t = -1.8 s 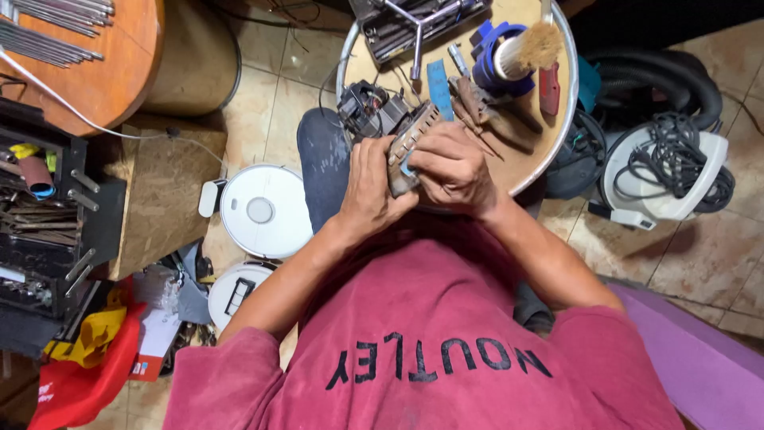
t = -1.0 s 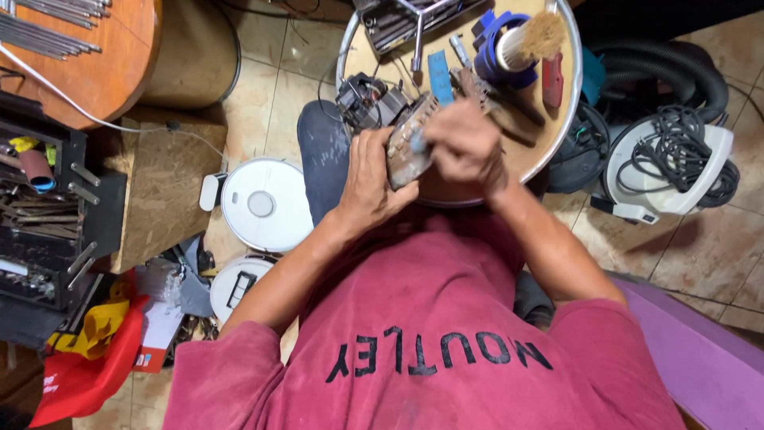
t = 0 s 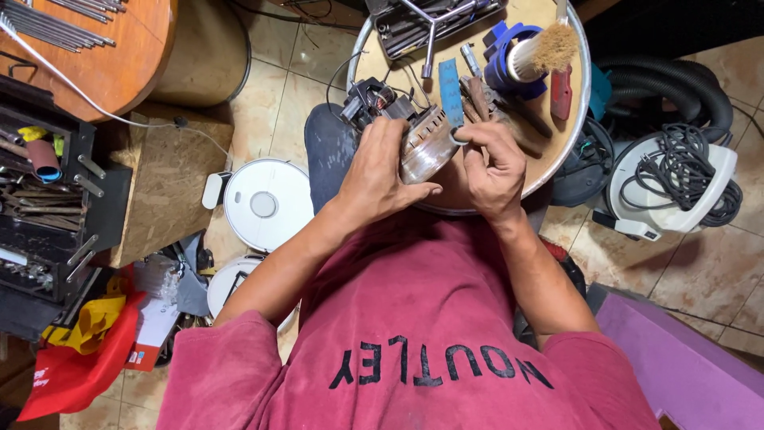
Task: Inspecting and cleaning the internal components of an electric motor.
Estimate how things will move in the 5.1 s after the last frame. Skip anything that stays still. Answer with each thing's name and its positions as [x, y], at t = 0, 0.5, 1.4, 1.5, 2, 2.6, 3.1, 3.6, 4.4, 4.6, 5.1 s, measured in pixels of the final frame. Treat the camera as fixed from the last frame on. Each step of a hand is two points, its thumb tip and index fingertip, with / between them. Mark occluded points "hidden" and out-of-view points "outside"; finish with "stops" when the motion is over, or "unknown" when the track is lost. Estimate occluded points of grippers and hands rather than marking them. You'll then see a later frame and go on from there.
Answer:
small blue-backed sandpaper piece: [457, 136] [445, 142] [445, 142] [435, 153] [448, 142] [449, 159] [447, 151] [435, 156] [445, 153] stops
left hand: [440, 192]/[410, 128] [434, 169]/[414, 124] [437, 186]/[418, 133] [437, 183]/[417, 131] [438, 183]/[419, 130] [434, 183]/[419, 129] [436, 183]/[420, 130] [432, 168]/[433, 140] [431, 162]/[423, 143] [432, 163]/[426, 144] [449, 185]/[424, 133]
right hand: [469, 140]/[457, 134] [458, 143]/[446, 134] [478, 154]/[449, 127] [461, 166]/[436, 143] [473, 155]/[447, 132] [466, 155]/[459, 156] [449, 154]/[440, 137] [444, 157]/[437, 150] [457, 155]/[453, 148] [457, 154]/[452, 149] [465, 137]/[452, 139]

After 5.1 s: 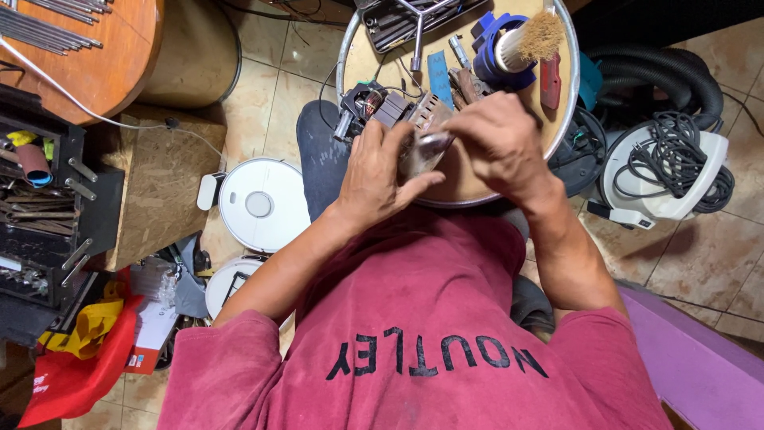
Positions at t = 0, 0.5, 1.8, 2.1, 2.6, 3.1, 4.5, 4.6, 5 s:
small blue-backed sandpaper piece: [434, 141] [430, 150] [454, 125] [445, 135] [418, 164] [434, 160] [425, 169] [437, 144] [433, 153]
left hand: [440, 178]/[414, 126] [442, 188]/[416, 131] [437, 189]/[411, 132] [440, 177]/[410, 132] [438, 184]/[412, 132] [441, 194]/[410, 133] [436, 189]/[406, 135] stops
right hand: [454, 129]/[441, 131] [449, 146]/[432, 144] [448, 132]/[472, 105] [436, 172]/[442, 146] [422, 177]/[425, 149] [412, 196]/[412, 160] [409, 214]/[412, 159] [443, 172]/[438, 127] [416, 161]/[426, 148]

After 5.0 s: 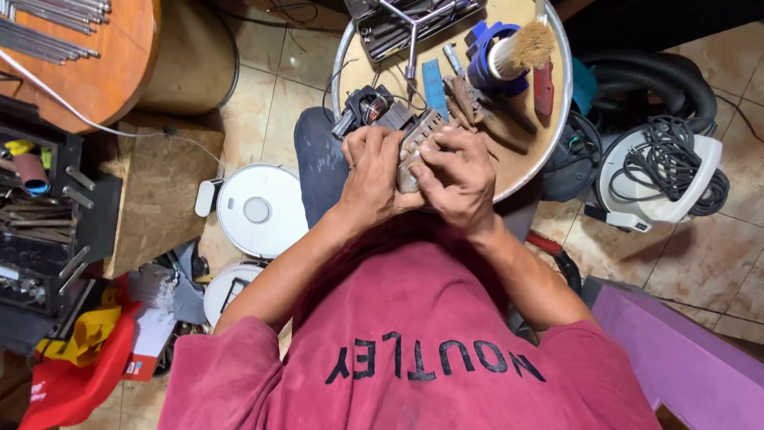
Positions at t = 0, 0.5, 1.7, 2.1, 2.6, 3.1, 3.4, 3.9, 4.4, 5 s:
small blue-backed sandpaper piece: [431, 158] [427, 168] hidden [427, 165] [416, 180] [422, 173] [433, 155] [450, 126] [422, 175] [423, 175]
right hand: [415, 166]/[425, 153] [430, 144]/[435, 147] [424, 149]/[431, 161] [429, 142]/[430, 153] [417, 162]/[428, 166] [421, 151]/[427, 159] [420, 165]/[430, 175] [456, 123]/[459, 136] [419, 154]/[424, 162] [426, 154]/[431, 162]

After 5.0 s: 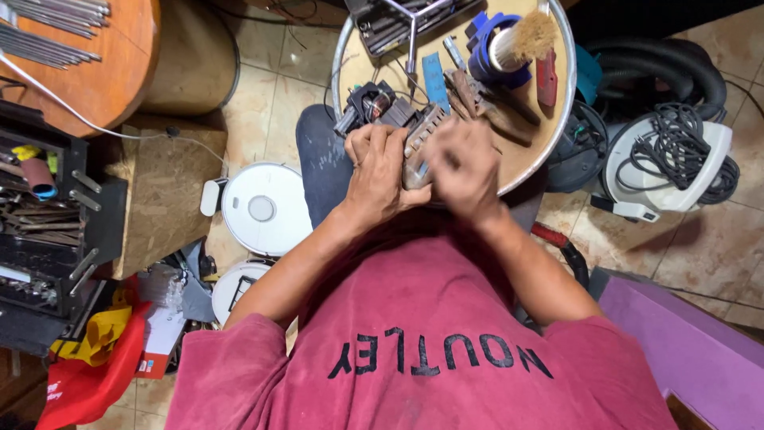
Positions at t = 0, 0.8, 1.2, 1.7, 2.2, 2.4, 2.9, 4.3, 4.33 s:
small blue-backed sandpaper piece: [423, 170] [432, 155] [436, 143] [441, 130] hidden hidden hidden hidden hidden
right hand: [425, 148]/[430, 157] [418, 153]/[433, 146] [420, 152]/[427, 155] [438, 130]/[450, 126] [414, 160]/[431, 161] [421, 151]/[431, 155] [433, 138]/[442, 141] [431, 139]/[438, 148] [425, 149]/[433, 155]

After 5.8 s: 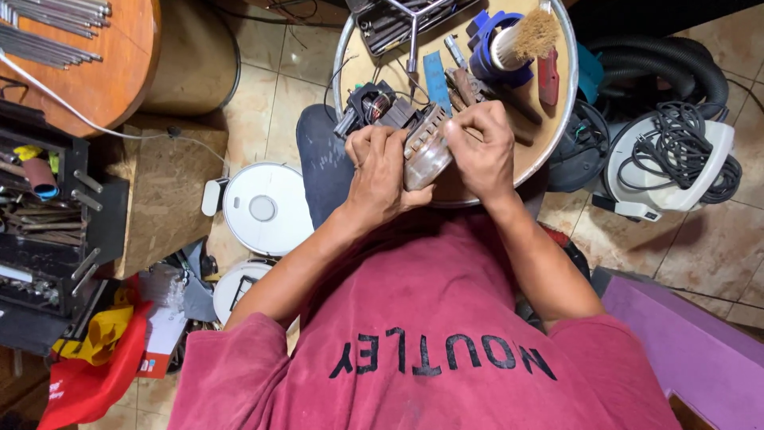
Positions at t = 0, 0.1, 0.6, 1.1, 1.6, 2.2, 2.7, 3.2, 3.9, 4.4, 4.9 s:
small blue-backed sandpaper piece: [449, 124] [446, 127] [433, 141] [440, 135] [447, 129] [424, 163] [429, 155] [435, 147] [427, 160] [442, 157] [433, 170]
right hand: [448, 125]/[455, 135] [438, 134]/[446, 152] [437, 131]/[444, 136] [425, 153]/[430, 163] [447, 131]/[454, 135] [431, 141]/[437, 152] [424, 150]/[429, 163] [435, 137]/[449, 140] [429, 149]/[438, 150] [418, 158]/[444, 136] [413, 168]/[432, 157]

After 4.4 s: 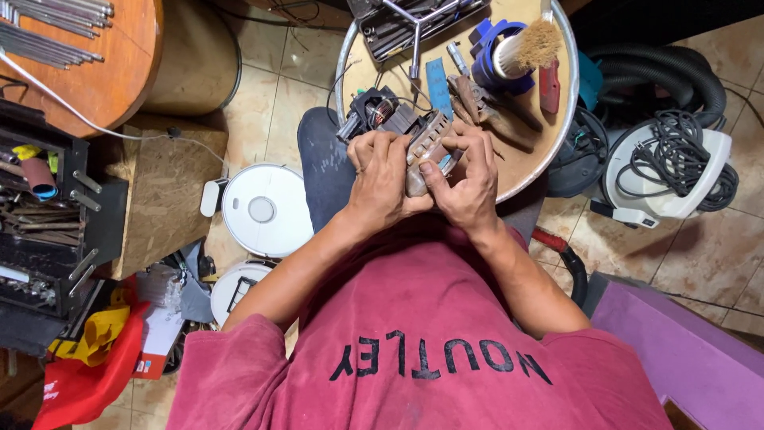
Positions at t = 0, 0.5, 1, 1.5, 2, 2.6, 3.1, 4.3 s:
small blue-backed sandpaper piece: [445, 161] [436, 174] [456, 147] [457, 148] [438, 169] [467, 147] [438, 170] [450, 162]
right hand: [421, 162]/[447, 141] [416, 172]/[435, 161] [437, 141]/[452, 138] [438, 143]/[456, 139] [415, 164]/[435, 155] [448, 141]/[457, 137] [421, 167]/[438, 161] [432, 157]/[442, 154]

